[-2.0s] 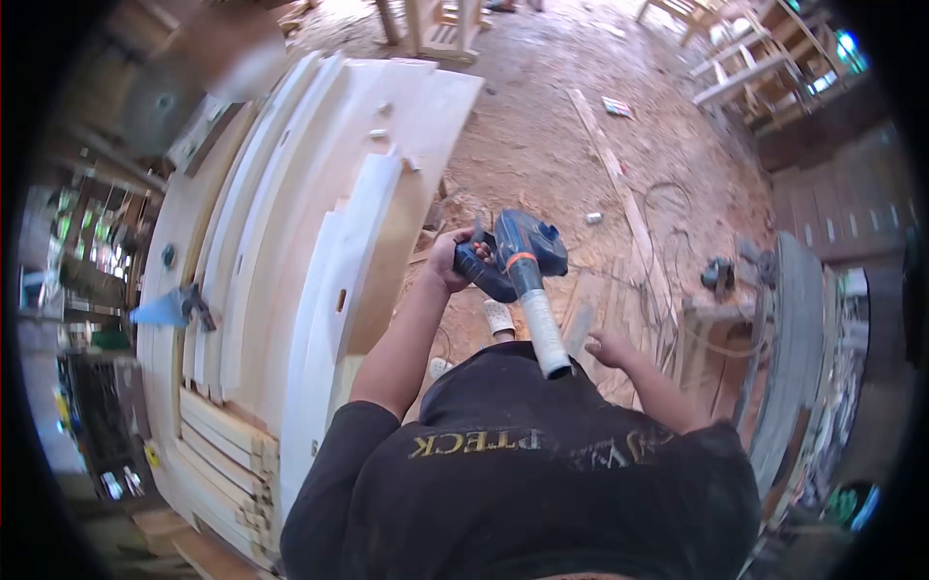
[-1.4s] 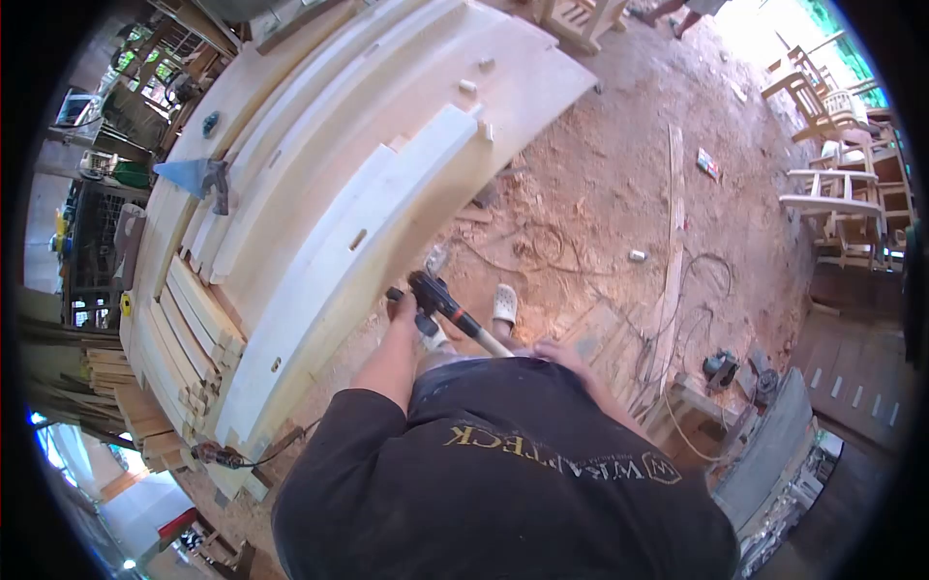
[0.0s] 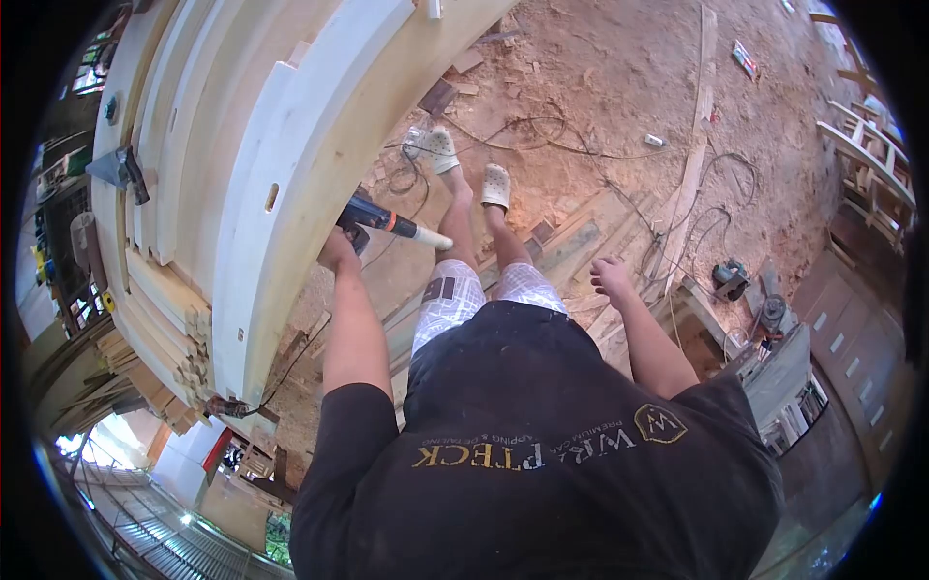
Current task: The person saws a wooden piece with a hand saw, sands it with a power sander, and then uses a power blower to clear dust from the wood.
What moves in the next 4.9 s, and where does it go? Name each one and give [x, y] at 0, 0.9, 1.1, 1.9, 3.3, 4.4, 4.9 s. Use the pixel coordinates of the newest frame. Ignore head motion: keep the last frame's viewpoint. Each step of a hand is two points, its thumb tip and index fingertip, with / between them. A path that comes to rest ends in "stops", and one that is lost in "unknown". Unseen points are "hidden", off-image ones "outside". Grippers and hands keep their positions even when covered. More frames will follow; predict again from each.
blue and black power blower: [363, 216] [439, 184] [455, 170] [520, 173] [510, 235] [472, 198] [510, 208]
left hand: [327, 213]/[331, 215] [428, 207]/[425, 206] [438, 202]/[436, 203] [510, 211]/[506, 208] [253, 241]/[239, 234] [251, 240]/[236, 233] unknown
right hand: [594, 255]/[592, 256] [579, 268]/[578, 268] [574, 248]/[570, 249] [565, 265]/[571, 246] [486, 196]/[503, 207] [472, 141]/[473, 158] [485, 154]/[504, 169]

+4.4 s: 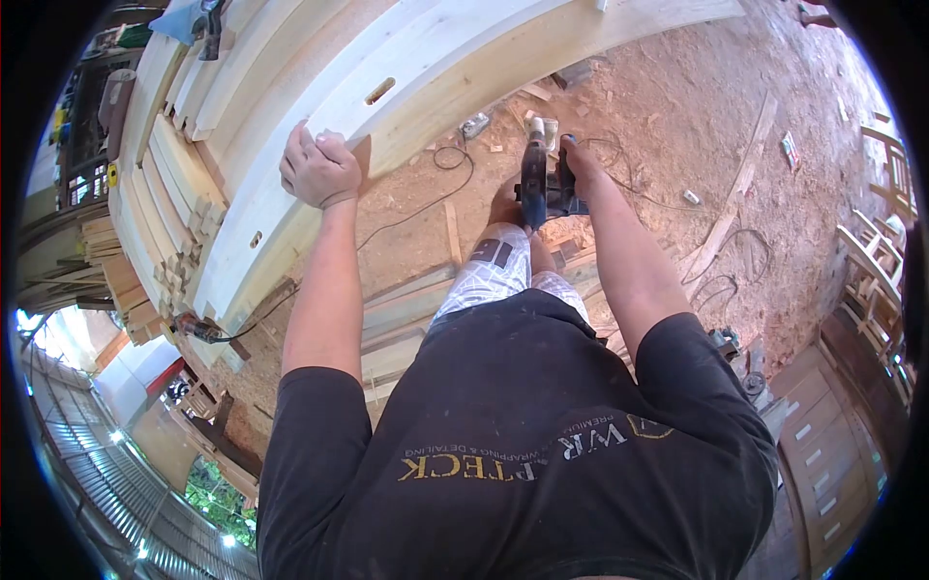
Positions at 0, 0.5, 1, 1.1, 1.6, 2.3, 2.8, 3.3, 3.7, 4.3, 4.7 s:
blue and black power blower: [543, 186] [574, 207] [613, 244] [612, 242] [610, 243] [602, 269] [607, 305] [556, 272] [568, 255] [589, 221] [592, 206]
right hand: [561, 133]/[556, 149] [569, 149]/[579, 170] [618, 236]/[620, 220] [636, 251]/[629, 225] [608, 238]/[613, 229] [612, 276]/[612, 249] [595, 282]/[617, 284] [568, 219]/[579, 242] [593, 193]/[584, 217] [592, 155]/[595, 187] [594, 132]/[599, 164]

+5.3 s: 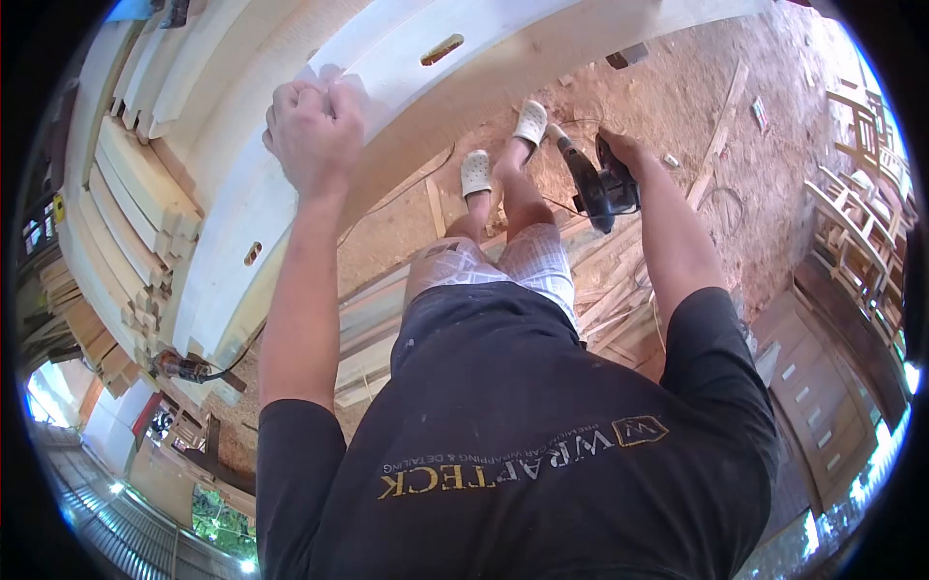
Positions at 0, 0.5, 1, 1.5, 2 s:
blue and black power blower: [598, 188] [606, 187] [607, 177] [597, 180] [646, 257]
right hand: [597, 123]/[603, 152] [603, 124]/[612, 154] [607, 112]/[612, 144] [597, 123]/[607, 146] [673, 209]/[657, 224]

